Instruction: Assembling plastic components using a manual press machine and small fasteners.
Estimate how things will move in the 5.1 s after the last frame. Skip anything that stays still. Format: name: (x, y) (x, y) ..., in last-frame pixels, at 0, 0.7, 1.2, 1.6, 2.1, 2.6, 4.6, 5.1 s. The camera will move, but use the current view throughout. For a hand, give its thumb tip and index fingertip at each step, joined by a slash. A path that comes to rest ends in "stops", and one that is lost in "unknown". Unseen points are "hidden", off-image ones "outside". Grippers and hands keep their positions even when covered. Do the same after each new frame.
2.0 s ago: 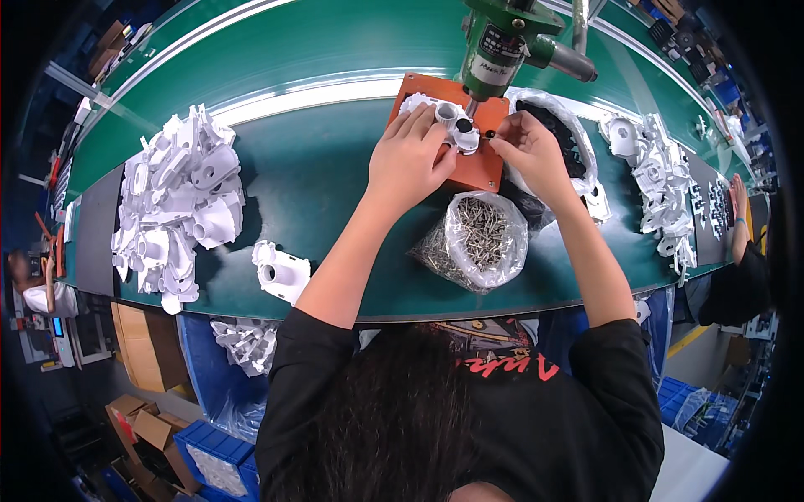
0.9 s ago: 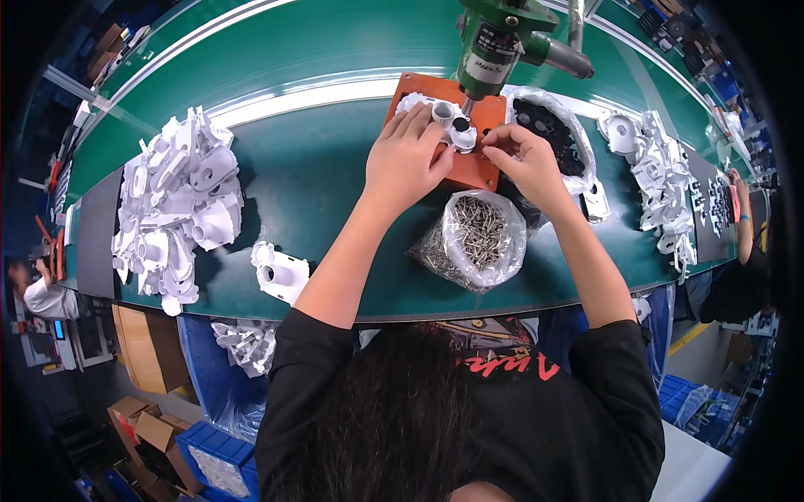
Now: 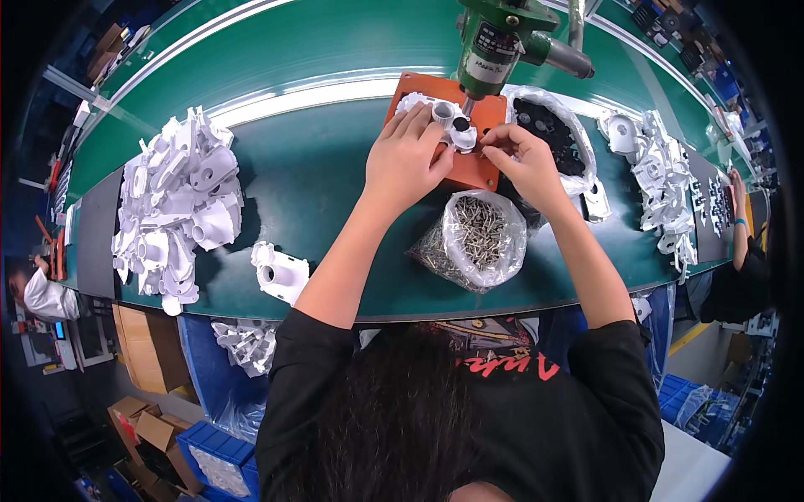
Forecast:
metal press lever: (575, 24) (575, 24) (575, 24) (575, 24) (575, 24) (575, 24) (576, 105) (581, 22)
small metal pin: (481, 146) (482, 144) (486, 148) (488, 193) (469, 118) (468, 116) hidden hidden
left hand: (447, 148)/(437, 126) (445, 146)/(438, 130) (446, 146)/(438, 129) (446, 147)/(438, 128) (446, 148)/(437, 130) (446, 147)/(438, 133) (447, 149)/(434, 126) (446, 124)/(433, 97)
right hand: (487, 150)/(484, 141) (486, 149)/(485, 138) (491, 152)/(492, 139) (493, 201)/(498, 195) (476, 120)/(479, 115) (466, 116)/(472, 112) (706, 276)/(705, 226) (633, 106)/(620, 91)

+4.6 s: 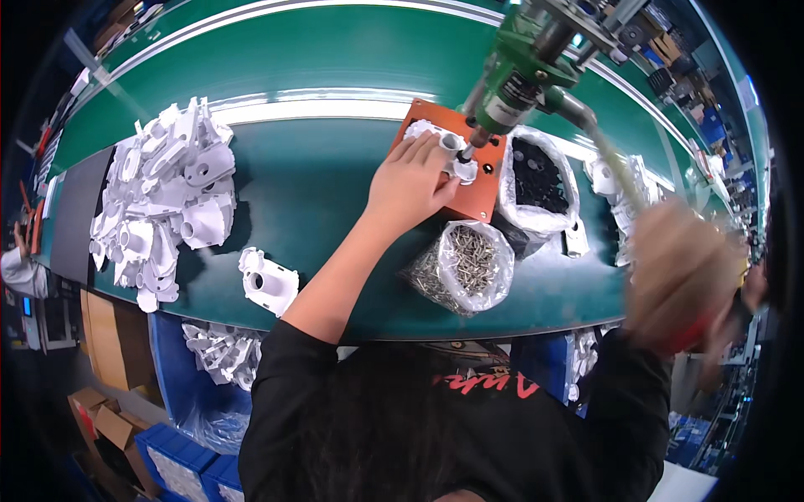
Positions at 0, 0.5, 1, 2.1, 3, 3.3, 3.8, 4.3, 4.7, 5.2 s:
white plastic assembly with black cap: (445, 148) (470, 149) (381, 83) (464, 71) stops
metal press lever: (618, 169) (607, 89) stops
white plastic housing with tube: (268, 281) (268, 281) (268, 281) (561, 276) (565, 294) (566, 260) (494, 153) (486, 154) (477, 150) (467, 155)
white plastic cover plate: hidden hidden (631, 205) (557, 287) (526, 297) (513, 272) (470, 145) (466, 152) stops
small black plastic cap: hidden hidden hidden hidden hidden hidden hidden (504, 166) (475, 154) (477, 154)
left hand: (459, 176)/(451, 152) (462, 152)/(454, 124) (352, 108)/(332, 84) (492, 273)/(496, 242) (508, 288)/(513, 259) (500, 271)/(490, 248) (441, 159)/(447, 149) (447, 168)/(446, 161) (454, 169)/(452, 155) (447, 168)/(448, 150)
right hand: (691, 315)/(693, 276) (635, 163)/(625, 147) (617, 214)/(639, 200) (579, 270)/(582, 240) (542, 293)/(552, 265) (533, 261)/(547, 213) (523, 191)/(524, 182) (518, 161)/(521, 158) (479, 151)/(485, 152) (492, 207)/(499, 198)

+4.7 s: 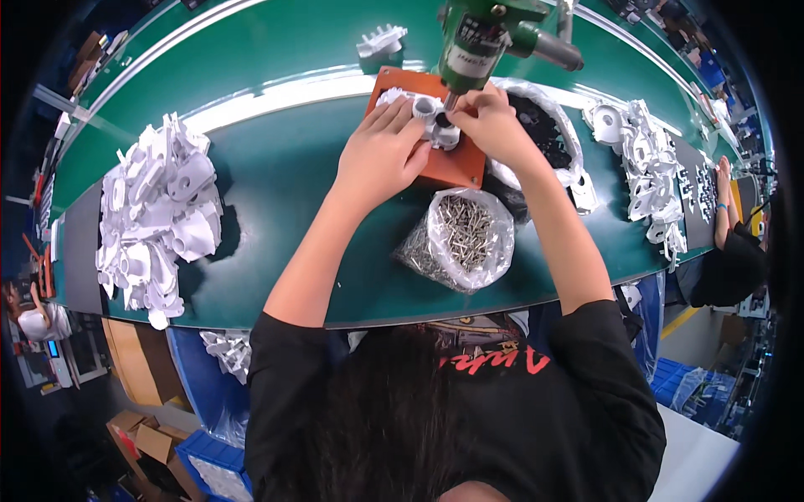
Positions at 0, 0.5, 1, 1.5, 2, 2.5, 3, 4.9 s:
small metal pin: hidden hidden hidden (465, 225) (473, 197) (486, 181) (469, 148) hidden
right hand: (446, 116)/(454, 116) (467, 174)/(472, 162) (469, 228)/(472, 224) (472, 224)/(478, 223) (483, 203)/(484, 200) (489, 178)/(489, 175) (476, 150)/(468, 136) unknown

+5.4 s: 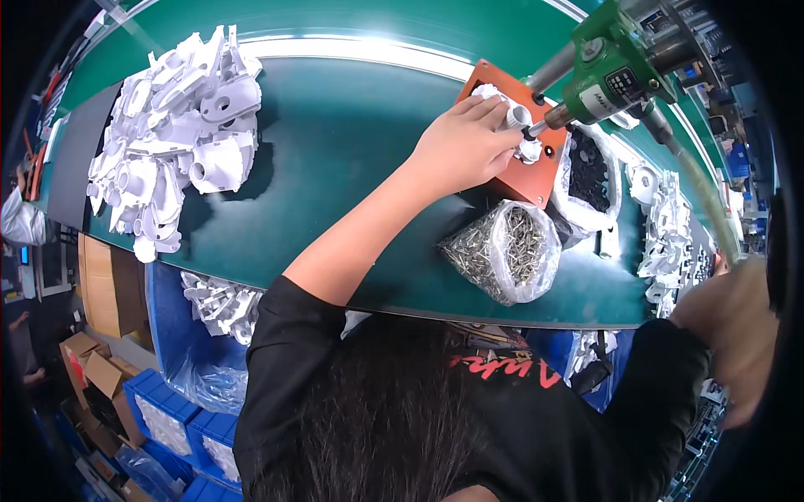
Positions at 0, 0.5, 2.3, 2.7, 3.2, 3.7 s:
metal press lever: (708, 201) (711, 144) (671, 76) stops
white plastic housing with tube: (514, 123) (523, 126) (533, 42) (533, 42) (533, 42) hidden
white plastic cover plate: (518, 119) (529, 123) (537, 37) (537, 37) (537, 37) hidden
white plastic housing with tube: hidden hidden (227, 165) (526, 218) (529, 217) (531, 227)
white plastic cover plate: hidden hidden (633, 202) (552, 224) (555, 206) (555, 221)
left hand: (508, 148)/(507, 139) (512, 143)/(513, 118) (224, 151)/(200, 148) (497, 232)/(519, 214) (505, 246)/(539, 235) (502, 264)/(545, 261)
right hand: (723, 414)/(715, 396) (762, 223)/(747, 224) (655, 209)/(651, 195) (575, 202)/(561, 209) (571, 210)/(551, 182) (574, 223)/(551, 195)

